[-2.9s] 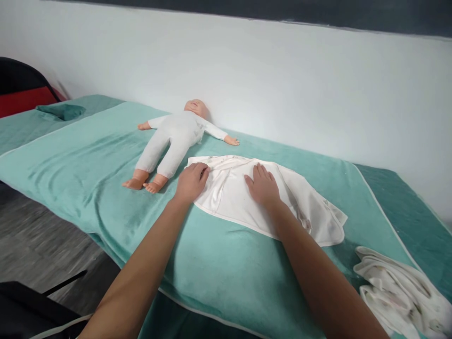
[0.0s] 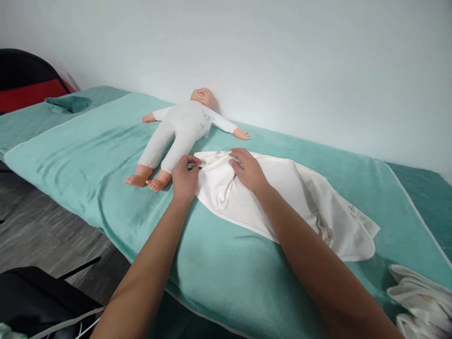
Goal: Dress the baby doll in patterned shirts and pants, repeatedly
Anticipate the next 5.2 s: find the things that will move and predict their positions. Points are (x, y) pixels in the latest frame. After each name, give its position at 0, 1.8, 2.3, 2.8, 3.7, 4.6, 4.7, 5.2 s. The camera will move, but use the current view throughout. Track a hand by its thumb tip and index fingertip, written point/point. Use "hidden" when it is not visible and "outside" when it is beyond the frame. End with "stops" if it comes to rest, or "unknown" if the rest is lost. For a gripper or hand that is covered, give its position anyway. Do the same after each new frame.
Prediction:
baby doll: (186, 121) (182, 123) (200, 125) (276, 190) (284, 194) (284, 199) (283, 197) (283, 194)
patterned baby shirt: (279, 200) (295, 202) (295, 202) (295, 202) (250, 190) (241, 193) (240, 194) (241, 181)
left hand: (196, 167)/(199, 161) (168, 131)/(165, 125) (182, 126)/(189, 133) (266, 207)/(261, 189) (234, 175)/(239, 171) (217, 146)/(213, 154) (226, 147)/(223, 154) (259, 165)/(257, 166)
right hand: (233, 159)/(227, 155) (201, 102)/(216, 104) (212, 92)/(224, 101) (296, 149)/(305, 136) (238, 155)/(239, 151) (239, 162)/(249, 166) (239, 163)/(248, 166) (291, 147)/(284, 147)

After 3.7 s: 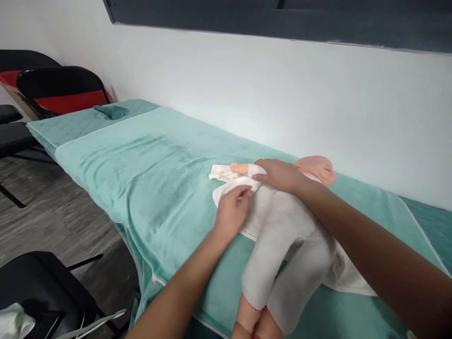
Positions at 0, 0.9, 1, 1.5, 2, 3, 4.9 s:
baby doll: (297, 215) (295, 219) (294, 218) (295, 215) (293, 201) (277, 201) (270, 209)
patterned baby shirt: (258, 207) (250, 209) (249, 210) (250, 197) (250, 191) (261, 189) (256, 197)
left hand: (250, 191)/(255, 188) (237, 163)/(233, 169) (246, 165)/(241, 171) (275, 185)/(272, 185) (276, 175)/(267, 180) (272, 226)/(265, 228) (198, 173)/(205, 165)
right hand: (255, 173)/(255, 169) (254, 179)/(263, 184) (254, 180)/(261, 184) (305, 173)/(298, 171) (326, 204)/(326, 193) (302, 208)/(302, 191) unknown

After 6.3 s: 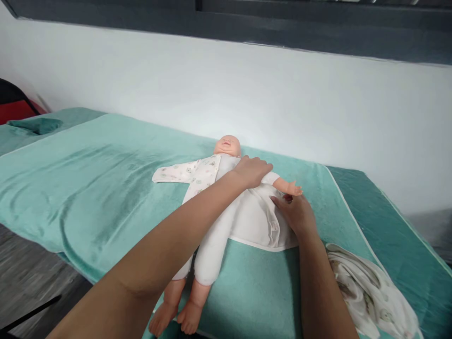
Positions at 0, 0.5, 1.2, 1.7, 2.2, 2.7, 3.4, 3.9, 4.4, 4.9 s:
baby doll: (220, 209) (221, 209) (215, 203) (219, 207) (210, 201) stops
patterned baby shirt: (251, 215) (252, 215) (261, 206) (250, 205) (226, 190) (222, 189) (223, 192) (223, 193) (232, 190) (224, 187)
left hand: (256, 174)/(264, 174) (255, 174)/(262, 174) (241, 172)/(247, 174) (262, 181)/(270, 175) (221, 159)/(231, 159) (217, 163)/(227, 162) (218, 159)/(226, 162) (217, 160)/(226, 162) (230, 190)/(235, 183) (233, 221)/(238, 225)
right hand: (272, 197)/(281, 199) (276, 193)/(280, 192) (319, 184)/(298, 188) (270, 205)/(267, 181) (226, 226)/(228, 200) (231, 218)/(222, 216) (293, 205)/(305, 200) (301, 190)/(305, 183) (281, 193)/(279, 182) (283, 196)/(276, 180)

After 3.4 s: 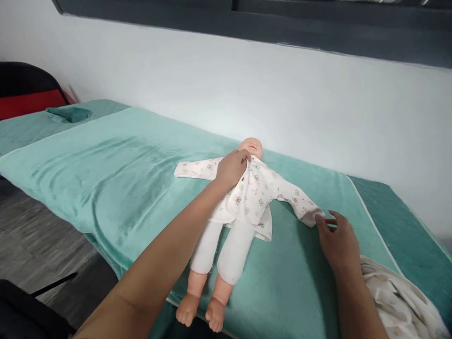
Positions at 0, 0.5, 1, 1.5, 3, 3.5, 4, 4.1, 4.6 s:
baby doll: (237, 201) (237, 201) (237, 201) (237, 201) (235, 195) (243, 196) (256, 183) stops
patterned baby shirt: (247, 193) (246, 194) (253, 191) (245, 187) (239, 191) (246, 188) (258, 176) stops
left hand: (242, 160)/(249, 163) (240, 160)/(249, 163) (256, 191)/(261, 185) (257, 222)/(261, 227) (215, 183)/(215, 178) (231, 183)/(237, 183) (242, 172)/(245, 171) (226, 166)/(232, 168) (194, 159)/(197, 157)
right hand: (315, 213)/(326, 209) (324, 199)/(327, 191) (302, 199)/(299, 188) (304, 203)/(297, 185) (250, 166)/(248, 167) (272, 190)/(269, 201) (280, 181)/(275, 184) (281, 184)/(279, 185) (287, 196)/(290, 194)

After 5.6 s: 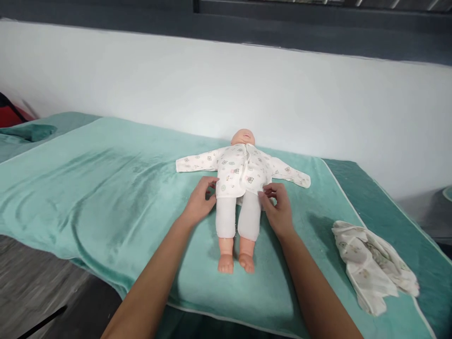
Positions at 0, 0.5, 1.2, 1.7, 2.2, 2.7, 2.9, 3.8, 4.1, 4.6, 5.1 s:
patterned baby shirt: (243, 169) (245, 169) (245, 170) (244, 166) (253, 165) stops
patterned baby pants: (371, 262) (371, 262) (371, 262) (371, 262) (371, 262) (367, 260) (337, 239) (160, 223) (139, 310) (185, 304) outside
left hand: (214, 195)/(220, 182) (221, 201)/(225, 192) (220, 195)/(223, 186) (215, 172)/(216, 179) (212, 189)/(217, 177) (207, 207)/(216, 196) (213, 222)/(221, 211) unknown
right hand: (261, 192)/(263, 189) (265, 197)/(262, 195) (260, 203)/(263, 199) (261, 189)/(259, 188) (289, 213)/(294, 204) (387, 287)/(394, 268) (368, 258)/(368, 254) unknown

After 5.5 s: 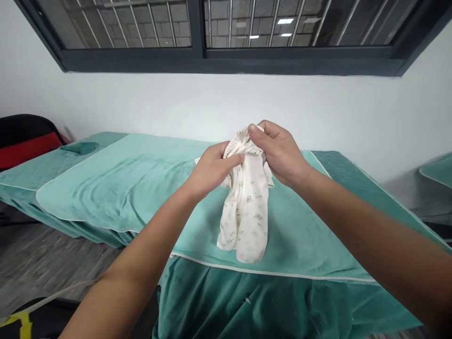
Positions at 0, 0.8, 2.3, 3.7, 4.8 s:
patterned baby pants: (245, 198) (240, 201) (240, 196) (251, 214) (242, 197)
left hand: (246, 157)/(242, 161) (255, 162)/(249, 162) (242, 156)/(250, 161) (267, 207)/(269, 200) (266, 161)/(257, 163)
right hand: (247, 127)/(255, 142) (251, 144)/(246, 149) (248, 183)/(234, 183) (271, 198)/(268, 188) (254, 175)/(258, 179)

